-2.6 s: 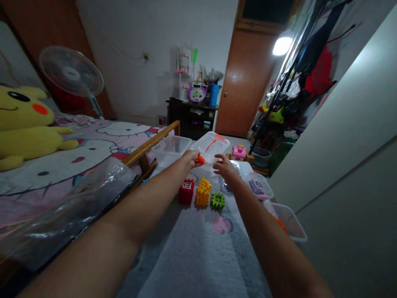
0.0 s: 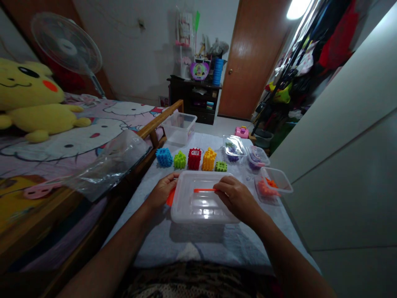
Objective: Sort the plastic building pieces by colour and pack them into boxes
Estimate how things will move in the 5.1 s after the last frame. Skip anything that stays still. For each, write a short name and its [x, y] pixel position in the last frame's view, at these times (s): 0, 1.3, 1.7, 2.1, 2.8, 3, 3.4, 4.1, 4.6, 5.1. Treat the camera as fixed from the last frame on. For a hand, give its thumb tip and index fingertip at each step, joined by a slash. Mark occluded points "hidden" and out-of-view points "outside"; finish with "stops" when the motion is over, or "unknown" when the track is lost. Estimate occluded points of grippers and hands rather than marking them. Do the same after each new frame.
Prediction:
clear lid with orange handle: [205, 195] [256, 223] [252, 223] stops
stack of green square building pieces: [221, 167] [221, 167] [221, 167] [220, 167] [220, 168] [224, 164] [202, 187] [183, 208] [182, 210] [182, 213]
left hand: [183, 180]/[184, 177] [184, 174]/[186, 171] [189, 174]/[191, 172] stops
right hand: [215, 190]/[213, 194] [262, 220]/[256, 215] [234, 181]/[230, 173] [221, 174]/[220, 160] [221, 175]/[220, 166] [225, 171]/[223, 160] [205, 200]/[198, 182] [187, 220]/[183, 203] [189, 219]/[189, 208] [189, 221]/[188, 211]

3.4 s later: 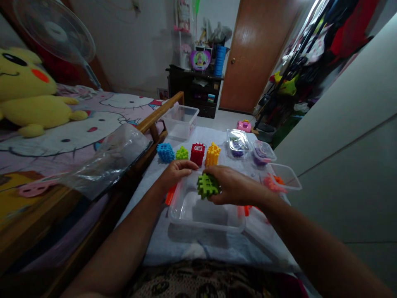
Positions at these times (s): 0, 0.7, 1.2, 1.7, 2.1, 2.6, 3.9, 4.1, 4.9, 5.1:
stack of green square building pieces: [208, 185] [187, 205] [187, 208] stops
bunch of yellow building pieces: [213, 149] [213, 149] [213, 149] [213, 149] [213, 149] [213, 150] [212, 150] [212, 150] [205, 198] [204, 198]
right hand: [212, 199]/[204, 179] [192, 218]/[187, 200] [194, 217]/[193, 205] [194, 220]/[192, 208] [201, 196]/[198, 190] [212, 160]/[215, 138] [213, 158]/[213, 140] [214, 158]/[214, 139] [212, 208]/[205, 192] [210, 205]/[204, 194]

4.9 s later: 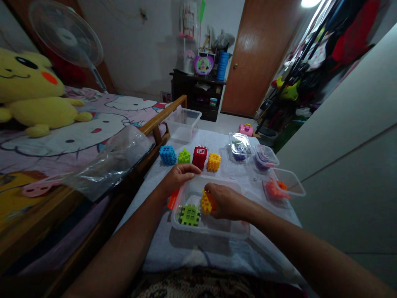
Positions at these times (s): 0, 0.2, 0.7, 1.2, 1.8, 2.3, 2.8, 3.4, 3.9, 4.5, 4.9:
bunch of yellow building pieces: [207, 202] [205, 203] [203, 204] [197, 201] [202, 203] [208, 204] [206, 203] [201, 200] [200, 199] stops
right hand: [214, 213]/[207, 196] [212, 209]/[206, 198] [212, 207]/[209, 200] [199, 210]/[192, 199] [204, 207]/[200, 198] [213, 212]/[210, 201] [213, 210]/[211, 198] [208, 207]/[207, 198] [209, 206]/[207, 197] [211, 202]/[208, 199] [209, 203]/[204, 200]

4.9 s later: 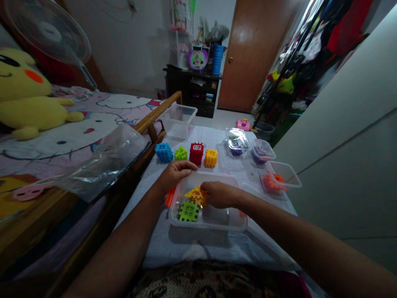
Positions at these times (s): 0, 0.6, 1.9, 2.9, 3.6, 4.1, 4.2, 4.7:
bunch of yellow square building pieces: [211, 156] [211, 156] [211, 155] [217, 150] [206, 211] [208, 215] stops
right hand: [207, 199]/[202, 195] [212, 201]/[208, 193] [216, 158]/[213, 147] [217, 161]/[213, 143] [211, 223]/[205, 206] [209, 214]/[211, 211] [208, 215]/[210, 212] [212, 201]/[208, 196]

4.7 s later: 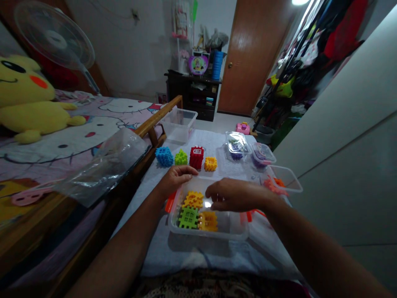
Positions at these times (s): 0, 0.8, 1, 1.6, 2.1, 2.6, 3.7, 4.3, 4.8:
small bunch of yellow building pieces: [210, 164] [208, 164] [208, 164] [215, 155] [217, 204] [210, 206] [205, 207] [208, 209] [208, 210]
right hand: [213, 207]/[209, 201] [207, 172]/[211, 161] [207, 172]/[210, 161] [214, 164]/[215, 154] [222, 213]/[217, 198] [217, 205]/[215, 199] [205, 209]/[207, 199] [211, 210]/[210, 200] [209, 206]/[206, 199]

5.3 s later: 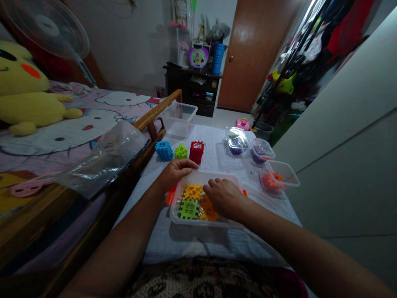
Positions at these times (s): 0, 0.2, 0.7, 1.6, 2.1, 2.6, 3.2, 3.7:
clear lid with orange handle: [262, 213] [262, 213] [262, 213] [262, 213] [262, 213] [262, 213] [266, 219] [282, 231]
small bunch of yellow building pieces: [208, 204] [208, 205] [207, 204] [208, 204] [209, 203] [218, 199] stops
right hand: [210, 195]/[208, 194] [210, 198]/[208, 194] [207, 198]/[203, 193] [210, 198]/[208, 198] [211, 196]/[209, 196] [257, 207]/[254, 206] [262, 212]/[259, 211] [292, 224]/[286, 225]

